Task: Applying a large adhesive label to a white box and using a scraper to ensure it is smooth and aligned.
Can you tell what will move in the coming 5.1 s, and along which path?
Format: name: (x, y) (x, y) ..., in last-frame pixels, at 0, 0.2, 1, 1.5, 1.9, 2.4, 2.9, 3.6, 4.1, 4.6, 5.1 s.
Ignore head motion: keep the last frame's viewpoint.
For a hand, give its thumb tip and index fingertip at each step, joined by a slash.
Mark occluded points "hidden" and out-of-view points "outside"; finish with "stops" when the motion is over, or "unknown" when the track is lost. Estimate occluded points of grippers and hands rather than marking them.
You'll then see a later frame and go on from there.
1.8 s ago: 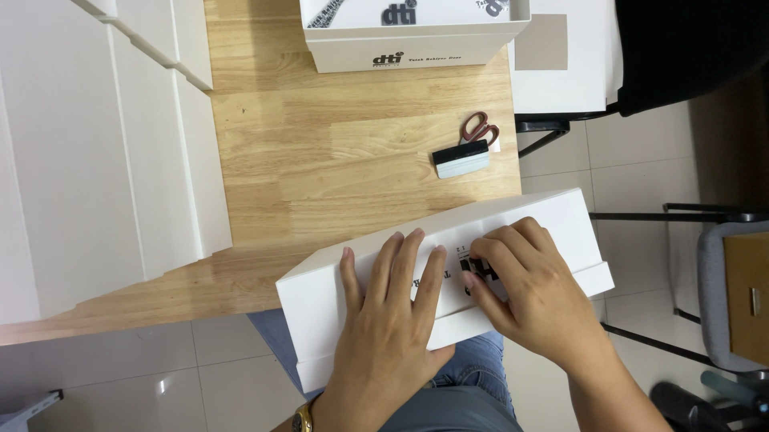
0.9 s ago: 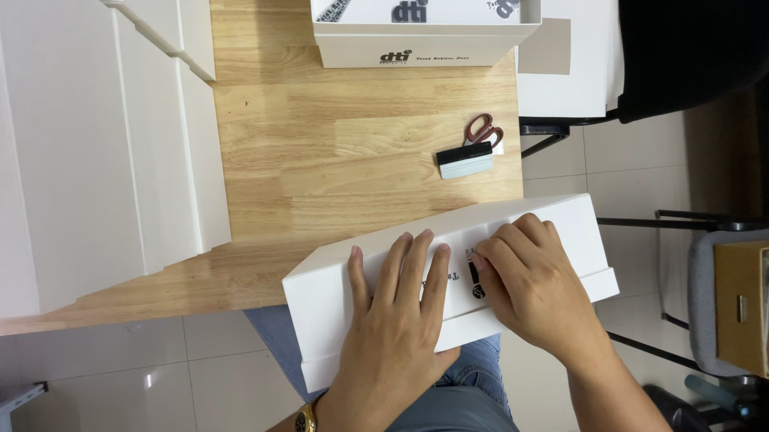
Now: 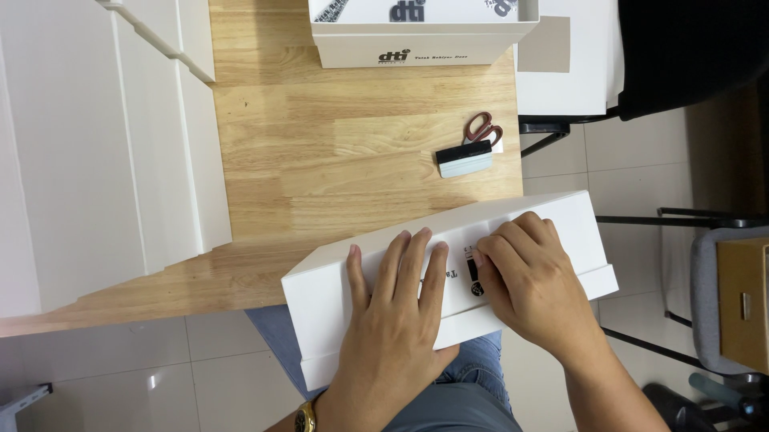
white lidded box with black logo label: (448, 283) (449, 283) (449, 284) (449, 284) (451, 286) (434, 317) stops
left hand: (454, 339)/(442, 248) (455, 340)/(442, 247) (455, 338)/(443, 249) (456, 338)/(444, 249) (455, 339)/(445, 250) (407, 380)/(448, 285) (456, 318)/(471, 315) (461, 318)/(466, 325) (462, 320)/(467, 327) (469, 321)/(471, 327) (449, 312)/(457, 299)
right hand: (479, 250)/(484, 260) (479, 250)/(484, 259) (472, 259)/(478, 255) (473, 260)/(477, 254) (472, 271)/(485, 254) (473, 326)/(481, 328) (474, 333)/(481, 331) (488, 306)/(476, 291) (497, 317)/(486, 295) (474, 331)/(477, 327) (458, 321)/(479, 317)

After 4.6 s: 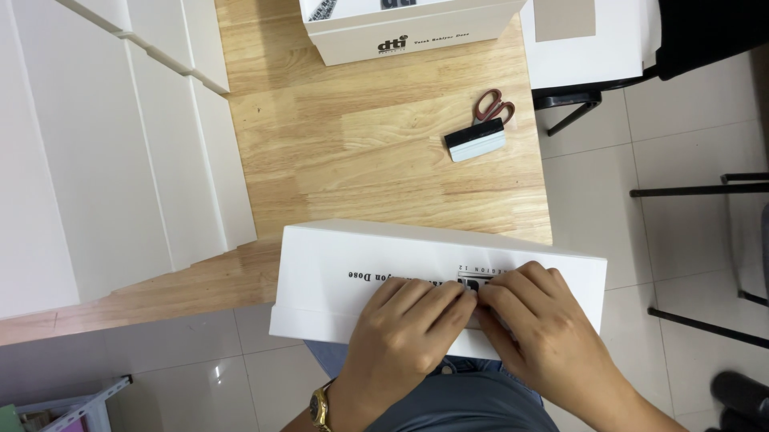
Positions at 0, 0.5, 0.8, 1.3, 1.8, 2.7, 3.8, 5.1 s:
white lidded box with black logo label: (437, 294) (437, 294) (435, 294) (434, 291) (434, 292) (435, 292) (410, 217) (566, 209)
left hand: (460, 292)/(464, 298) (444, 285)/(449, 271) (441, 282)/(447, 271) (437, 283)/(447, 272) (438, 282)/(447, 274) (446, 277)/(444, 267) (452, 224)/(439, 224) (604, 224)/(605, 206)
right hand: (476, 304)/(479, 301) (460, 295)/(480, 290) (473, 279)/(477, 285) (473, 276)/(478, 286) (474, 274)/(478, 285) (474, 277)/(482, 286) (566, 248)/(483, 218) (673, 165)/(687, 141)

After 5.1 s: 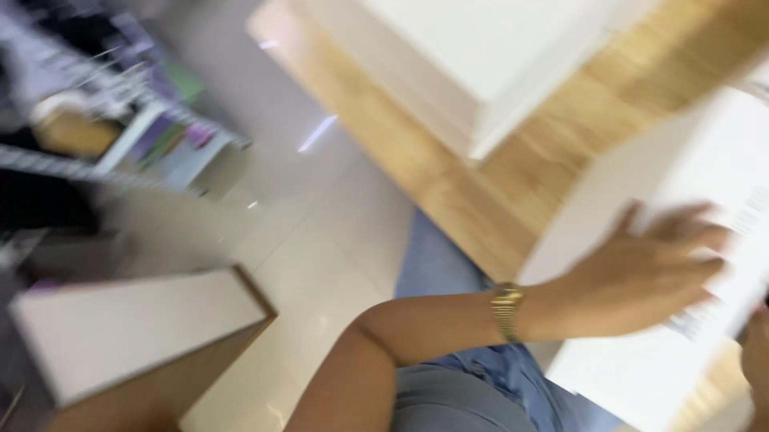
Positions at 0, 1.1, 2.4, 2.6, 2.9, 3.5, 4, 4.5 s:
white lidded box with black logo label: (667, 258) (468, 173) (460, 169) (461, 170) (460, 173) (461, 183) (477, 202) (514, 245)
black and pale blue scraper: hidden (557, 228) (558, 237) (559, 236) (560, 238) (555, 238) (608, 236) (532, 248)
left hand: (707, 286)/(712, 270) (496, 212)/(485, 220) (494, 201)/(483, 214) (493, 201)/(483, 216) (494, 204)/(483, 215) (496, 209)/(487, 215) (502, 229)/(483, 234) (522, 279)/(510, 286)
right hand: (752, 260)/outside (534, 224)/(549, 198) (533, 227)/(551, 198) (534, 228)/(553, 200) (537, 227)/(555, 201) (531, 227)/(549, 199) (578, 237)/(615, 207) (517, 259)/(537, 229)

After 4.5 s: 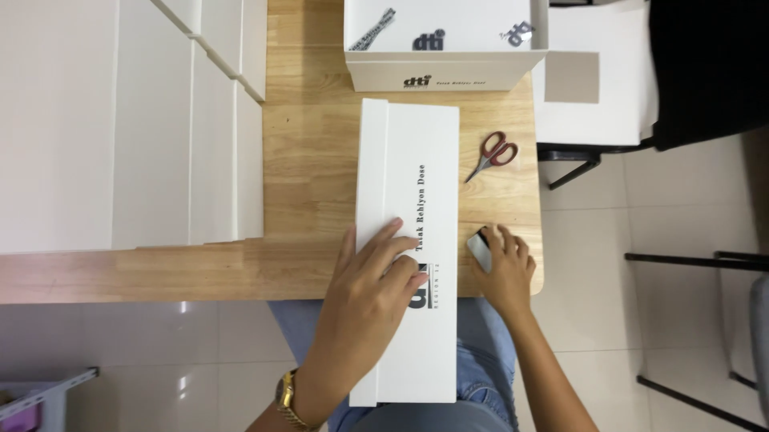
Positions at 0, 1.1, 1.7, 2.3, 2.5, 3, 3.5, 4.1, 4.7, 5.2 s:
white lidded box with black logo label: (407, 250) (408, 234) (407, 233) (409, 230) (411, 229) (410, 228) (409, 221) stops
left hand: (422, 275)/(412, 284) (419, 277)/(424, 284) (422, 281)/(425, 289) (426, 270)/(425, 274) (427, 268)/(430, 269) (428, 265)/(437, 269) (439, 270)/(438, 279) (430, 270)/(430, 279) (426, 270)/(426, 279) (419, 270)/(423, 282)
right hand: (477, 262)/(485, 231) (445, 293)/(449, 284) (446, 293)/(450, 285) (455, 265)/(450, 252) (451, 263)/(447, 251) (450, 269)/(453, 258) (453, 272)/(458, 263) (453, 273)/(455, 263) (452, 273)/(453, 263) (442, 269)/(442, 261)

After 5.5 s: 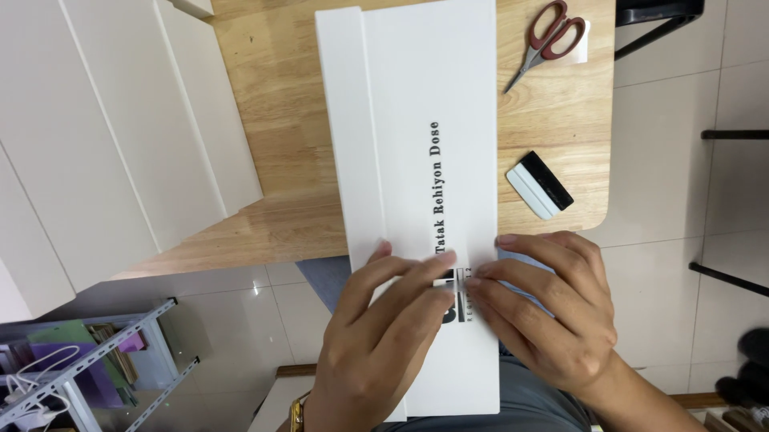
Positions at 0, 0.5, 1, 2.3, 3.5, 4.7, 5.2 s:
left hand: (439, 291)/(443, 295) (411, 296)/(432, 298) (417, 302)/(430, 307) (411, 310)/(425, 323) (414, 320)/(430, 329) (410, 314)/(429, 330) (411, 313)/(430, 329)
right hand: (475, 286)/(477, 283) (472, 290)/(475, 295) (477, 297)/(477, 299) (476, 314)/(476, 316) (476, 321)/(476, 322) (482, 321)/(476, 322) (473, 334)/(471, 329)

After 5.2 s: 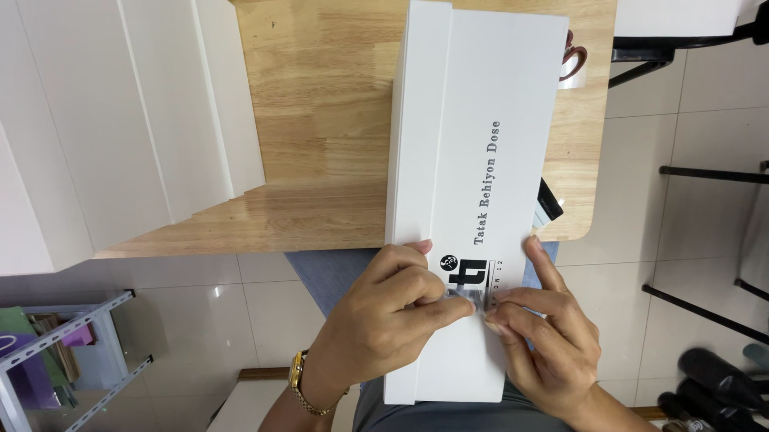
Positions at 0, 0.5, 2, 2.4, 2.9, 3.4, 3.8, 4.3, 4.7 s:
left hand: (447, 290)/(466, 305) (459, 295)/(469, 298) (474, 290)/(481, 299) (489, 283)/(504, 282) (490, 267)/(502, 268) (490, 268)/(501, 268) (487, 268)/(498, 271) (488, 268)/(500, 275) (484, 273)/(494, 285)
right hand: (500, 314)/(497, 310) (495, 315)/(489, 312) (484, 321)/(517, 287) (485, 325)/(526, 297) (506, 313)/(504, 292) (503, 295)/(505, 294) (500, 293)/(505, 296) (503, 294)/(506, 295) (529, 310)/(520, 299)

